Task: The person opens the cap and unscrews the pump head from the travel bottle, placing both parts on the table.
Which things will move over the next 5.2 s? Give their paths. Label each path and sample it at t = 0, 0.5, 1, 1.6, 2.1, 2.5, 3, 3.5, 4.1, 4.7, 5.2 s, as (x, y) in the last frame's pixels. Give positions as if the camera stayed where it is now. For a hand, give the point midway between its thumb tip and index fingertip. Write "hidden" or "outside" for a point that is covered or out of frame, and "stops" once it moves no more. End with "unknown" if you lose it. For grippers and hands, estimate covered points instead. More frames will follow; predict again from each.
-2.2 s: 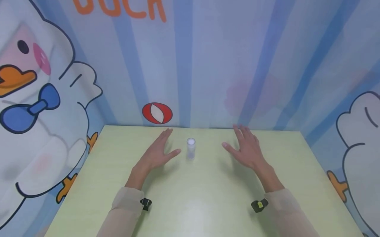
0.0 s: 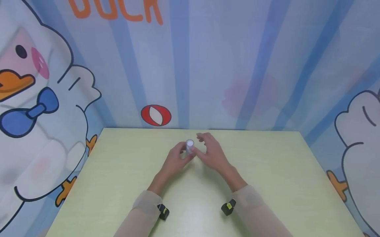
clear plastic cap: (190, 144) (190, 144) (190, 144) (190, 144) (190, 144) (190, 144) (191, 142) (189, 142) (189, 140) (191, 136) (194, 135)

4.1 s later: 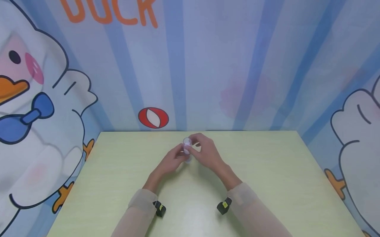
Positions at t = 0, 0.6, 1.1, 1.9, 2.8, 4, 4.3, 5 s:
clear plastic cap: (187, 142) (188, 138) (192, 137) (198, 136) (200, 138) (201, 147) (200, 149) (198, 153)
right hand: (187, 141) (188, 137) (191, 136) (196, 134) (199, 137) (199, 145) (199, 147) (197, 150)

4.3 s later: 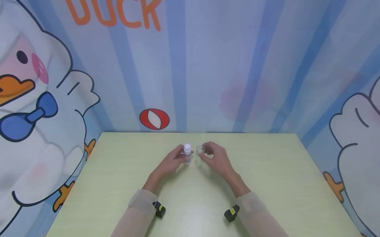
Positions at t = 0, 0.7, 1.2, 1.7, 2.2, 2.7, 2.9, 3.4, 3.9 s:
clear plastic cap: (200, 150) (198, 154) (197, 156) stops
right hand: (199, 148) (197, 151) (196, 153) (195, 154) (195, 155) (196, 155) (196, 155) (196, 152) (194, 147)

